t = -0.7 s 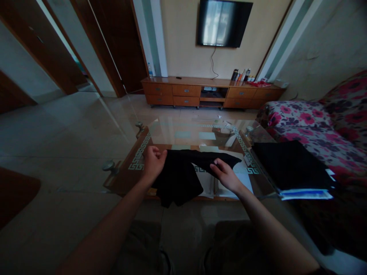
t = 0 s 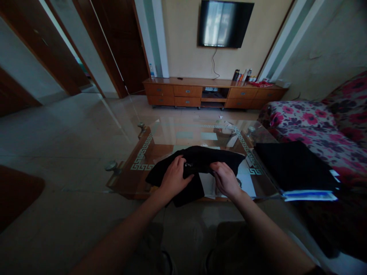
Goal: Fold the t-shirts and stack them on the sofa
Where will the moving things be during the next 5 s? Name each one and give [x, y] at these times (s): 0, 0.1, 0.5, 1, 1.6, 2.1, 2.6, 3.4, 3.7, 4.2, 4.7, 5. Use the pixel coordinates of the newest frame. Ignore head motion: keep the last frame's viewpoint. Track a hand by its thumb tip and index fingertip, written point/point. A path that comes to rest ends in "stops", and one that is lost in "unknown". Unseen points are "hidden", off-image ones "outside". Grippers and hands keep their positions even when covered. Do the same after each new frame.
black t-shirt with white and pink logo: [191, 170] [191, 170] [191, 169] [189, 179] [186, 181] [217, 203] [199, 244] [223, 239] [221, 216] [208, 192] [207, 225] [200, 170]
left hand: [191, 174]/[188, 163] [190, 174]/[188, 163] [191, 176]/[194, 160] [192, 161]/[193, 165] [186, 164]/[190, 163] [166, 158]/[169, 155] [133, 168]/[133, 147] [46, 144]/[70, 138] [19, 134]/[58, 132] unknown
right hand: [214, 172]/[209, 170] [216, 172]/[209, 170] [217, 171]/[211, 168] [192, 197]/[191, 194] [192, 195]/[191, 192] [245, 157]/[237, 157] [361, 130]/[309, 126] unknown

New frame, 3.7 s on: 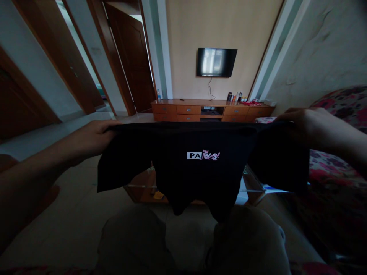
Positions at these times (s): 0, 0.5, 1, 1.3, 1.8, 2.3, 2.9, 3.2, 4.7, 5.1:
black t-shirt with white and pink logo: [202, 167] [198, 158] [192, 154] [195, 157] [195, 163] [194, 166] [194, 168] [193, 166] hidden hidden
left hand: [124, 131]/[129, 132] [85, 115]/[94, 108] [83, 99]/[83, 100] [143, 110]/[139, 113] [167, 130]/[164, 131] [175, 140]/[174, 140] [181, 145]/[180, 141] [179, 143]/[179, 141] unknown

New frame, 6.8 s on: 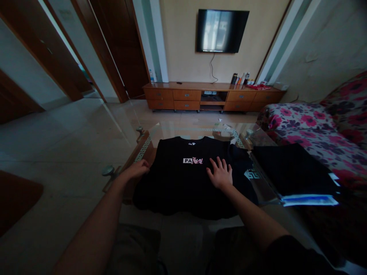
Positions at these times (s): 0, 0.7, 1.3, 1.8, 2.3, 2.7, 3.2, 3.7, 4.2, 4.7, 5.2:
left hand: [148, 170]/[148, 167] [142, 175]/[146, 171] [153, 164]/[146, 168] [171, 164]/[168, 154] stops

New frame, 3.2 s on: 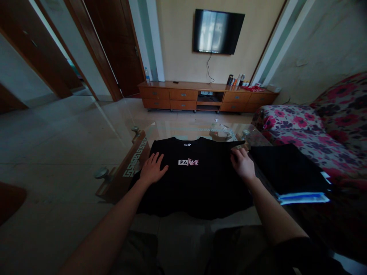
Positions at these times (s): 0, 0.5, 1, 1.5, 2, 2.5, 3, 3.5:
right hand: [234, 158]/[232, 151] [220, 166]/[216, 160] [221, 166]/[218, 162] [237, 176]/[236, 169] [241, 174]/[236, 170] [239, 174]/[236, 175] [213, 164]/[215, 159] [214, 161]/[213, 161]

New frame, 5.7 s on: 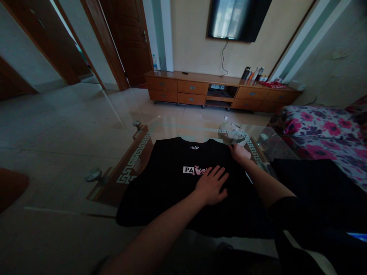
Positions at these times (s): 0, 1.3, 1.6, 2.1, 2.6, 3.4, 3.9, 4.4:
black t-shirt with white and pink logo: [194, 187] [194, 197] [192, 199] [196, 185] [195, 178] [197, 192] [197, 194] [200, 203]
left hand: [228, 191]/[229, 175] [179, 179]/[178, 169] [160, 197]/[157, 177] [168, 172]/[167, 159] [167, 156]/[163, 146] [138, 194]/[135, 203] [122, 255]/[130, 240] [120, 252]/[124, 244]
right hand: [227, 146]/[230, 148] [233, 181]/[236, 168] [228, 205]/[230, 187] [225, 180]/[228, 167] [220, 165]/[225, 155] [258, 219]/[257, 223] [279, 271]/[266, 253] outside

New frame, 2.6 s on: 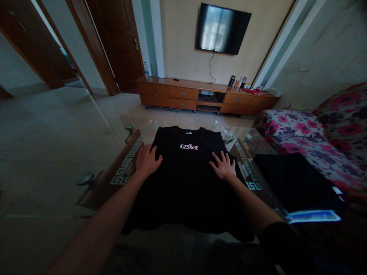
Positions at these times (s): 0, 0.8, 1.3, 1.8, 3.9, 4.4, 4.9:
black t-shirt with white and pink logo: [188, 176] [190, 186] [190, 188] [192, 194] [191, 184] stops
left hand: [161, 156]/[156, 147] [135, 189]/[131, 199] [120, 247]/[127, 236] [119, 244]/[121, 239] [131, 172]/[132, 174] [136, 171]/[133, 172] [135, 172]/[130, 174]
right hand: [211, 162]/[215, 153] [242, 204]/[242, 208] [261, 246]/[252, 235] [280, 250]/[269, 248] [250, 173]/[250, 171] [244, 173]/[246, 172] [246, 173]/[248, 172]

